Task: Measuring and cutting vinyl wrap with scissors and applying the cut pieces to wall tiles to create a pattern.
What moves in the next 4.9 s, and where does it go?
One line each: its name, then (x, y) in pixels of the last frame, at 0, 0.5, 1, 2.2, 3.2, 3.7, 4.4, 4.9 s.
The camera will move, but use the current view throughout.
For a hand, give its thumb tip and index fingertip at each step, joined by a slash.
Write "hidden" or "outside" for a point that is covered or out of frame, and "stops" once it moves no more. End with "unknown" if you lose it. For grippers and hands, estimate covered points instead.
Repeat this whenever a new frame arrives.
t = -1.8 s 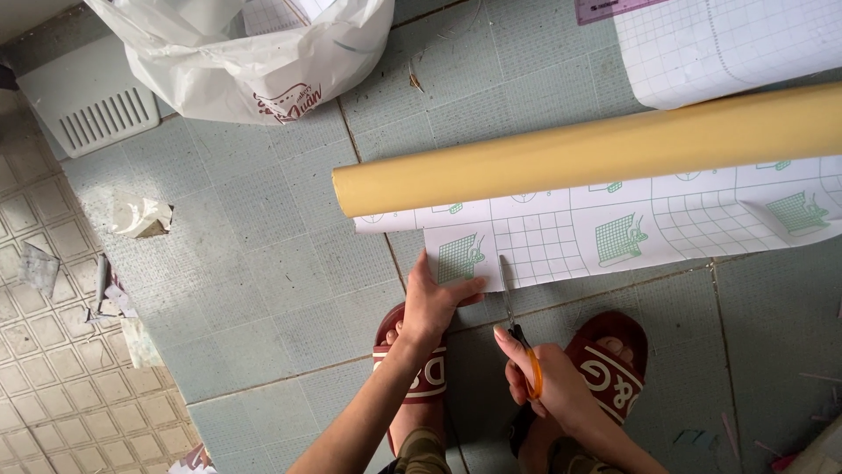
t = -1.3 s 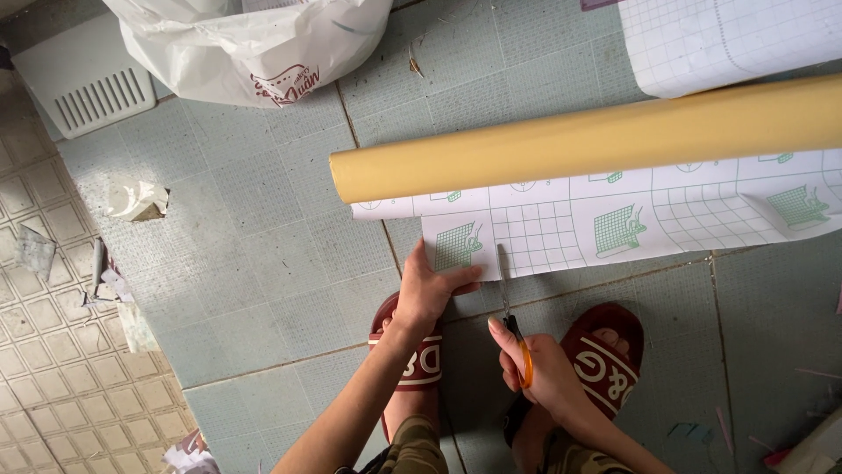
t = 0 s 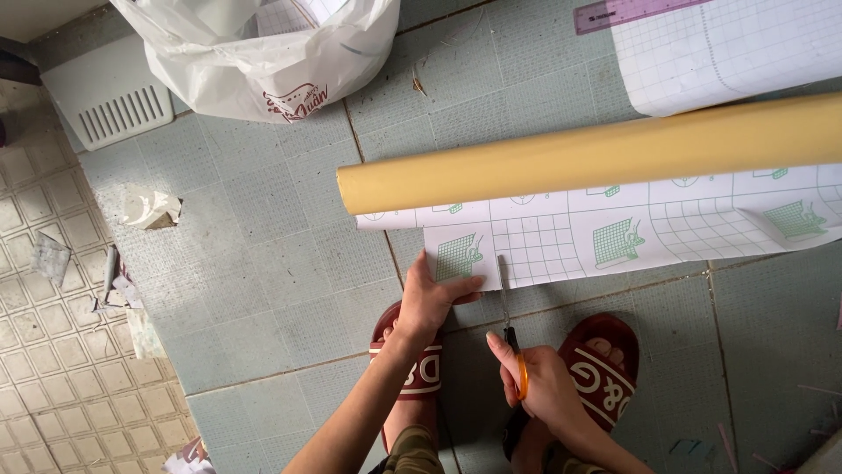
orange and black scissors: (508, 327) (509, 322) (508, 320) (510, 314) (509, 303) (505, 298) stops
right hand: (493, 340)/(516, 399) (498, 330)/(521, 391) (494, 331)/(520, 389) (497, 323)/(525, 377) (494, 310)/(523, 366) (492, 304)/(518, 359) (491, 305)/(511, 351) (490, 303)/(511, 350)

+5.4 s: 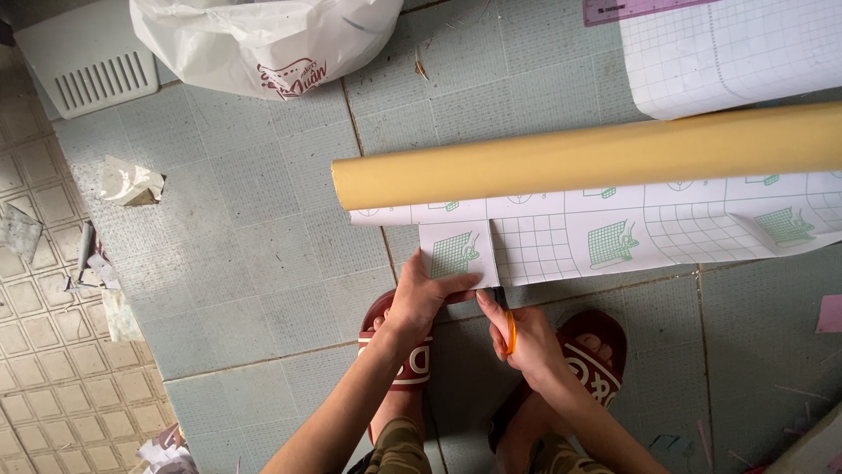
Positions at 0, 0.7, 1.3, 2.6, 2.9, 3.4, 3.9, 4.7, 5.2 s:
orange and black scissors: (499, 290) (498, 290) (522, 351) (780, 300) (765, 370) (657, 417) (548, 363) (546, 359) (553, 348)
yellow vinyl wrap roll: (589, 157) (588, 157) (609, 170) (780, 167) (741, 198) outside outside outside (825, 266)
left hand: (478, 280)/(452, 257) (481, 279)/(455, 256) (473, 278)/(450, 282) (521, 219)/(531, 156) (584, 237)/(584, 185) (682, 300)/(701, 219) (645, 291)/(711, 203) (688, 318)/(672, 270) (687, 333)/(664, 283)
right hand: (481, 296)/(498, 347) (481, 296)/(498, 347) (512, 371)/(530, 429) (724, 288)/(716, 289) (738, 332)/(725, 331) (633, 407)/(596, 404) (532, 355)/(494, 353) (531, 355)/(492, 370) (537, 342)/(508, 361)

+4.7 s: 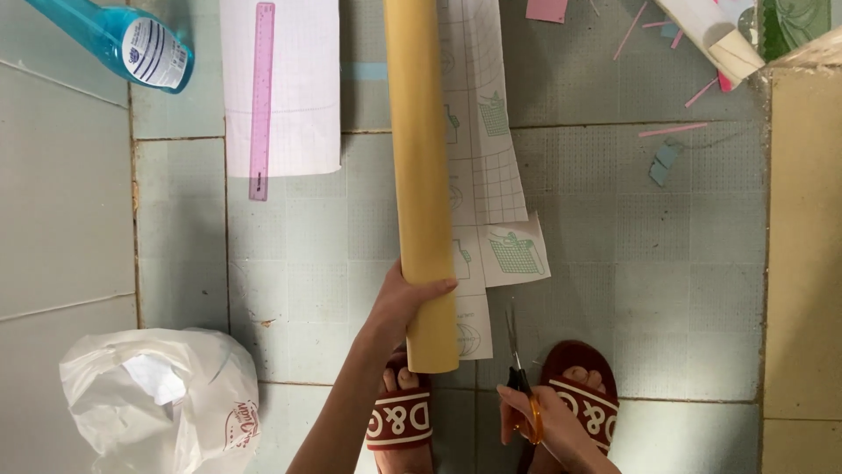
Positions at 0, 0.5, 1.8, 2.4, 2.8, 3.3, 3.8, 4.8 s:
orange and black scissors: (517, 365) (514, 350) (514, 347) (514, 347) (513, 345) (520, 337) (508, 338) (511, 334)
yellow vinyl wrap roll: (421, 151) (427, 166) (433, 169) (429, 171) stops
left hand: (450, 284)/(434, 260) (462, 288)/(444, 269) (458, 292)/(447, 273) (456, 294)/(444, 273) (455, 292)/(443, 271) (452, 292)/(441, 272) (451, 296)/(445, 276) (455, 298)/(448, 279)
right hand: (503, 385)/(509, 429) (499, 369)/(512, 402) (496, 367)/(514, 399) (499, 372)/(515, 400) (503, 371)/(514, 388) (510, 357)/(527, 393) (496, 349)/(519, 393) (498, 344)/(520, 383)

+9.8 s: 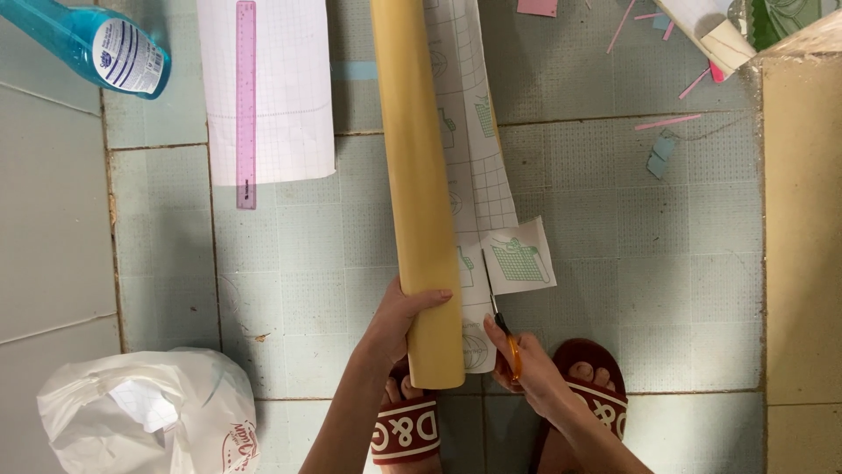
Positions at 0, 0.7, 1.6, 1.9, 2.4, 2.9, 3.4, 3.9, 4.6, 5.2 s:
orange and black scissors: (497, 313) (499, 306) (497, 288) (496, 286) (494, 285) (492, 284) (490, 285) (491, 287) stops
right hand: (487, 324)/(508, 367) (487, 320)/(499, 355) (479, 302)/(502, 338) (479, 297)/(494, 334) (476, 293)/(498, 333) (477, 291)/(501, 331) (476, 294)/(497, 333) (480, 292)/(496, 337) (478, 295)/(494, 341) (474, 299)/(494, 346)

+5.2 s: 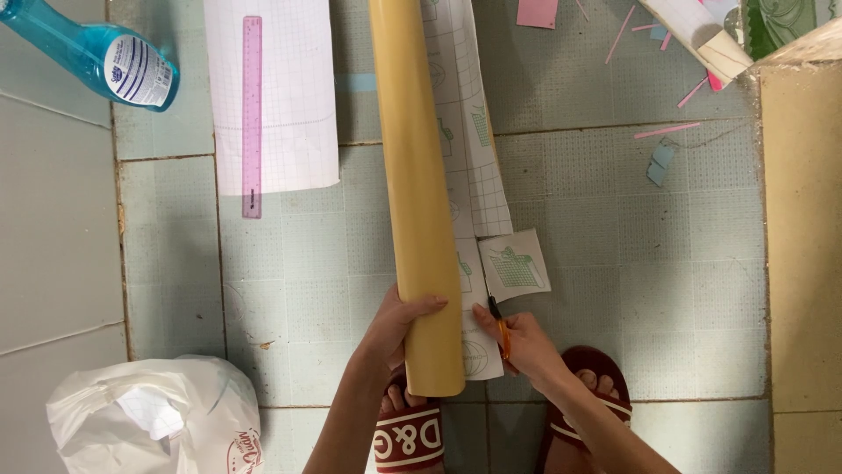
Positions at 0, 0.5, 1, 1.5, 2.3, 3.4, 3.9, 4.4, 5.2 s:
orange and black scissors: (492, 300) (540, 334) (559, 271) (567, 271) (586, 293) (612, 302) (620, 306) (585, 317) (547, 379)
yellow vinyl wrap roll: (410, 167) (404, 155) (418, 157) (416, 139) (428, 146) stops
small square vinyl piece with green print: (514, 266) (514, 266) (514, 266) (520, 275) (497, 308) (512, 310) (513, 316) (491, 306) (476, 289)
left hand: (446, 301)/(429, 286) (429, 294)/(413, 265) (443, 297)/(400, 275) (425, 269)/(378, 241) (478, 294)/(478, 281) (527, 357)/(514, 275) (536, 370)/(515, 273) (515, 354)/(487, 264) (505, 332)/(464, 248)
right hand: (476, 306)/(497, 353) (521, 354)/(532, 382) (550, 293)/(564, 305) (546, 296)/(549, 300) (550, 321)/(544, 320) (550, 333)/(546, 329) (560, 341)/(554, 337) (571, 341)/(567, 386) (541, 409)/(553, 454)

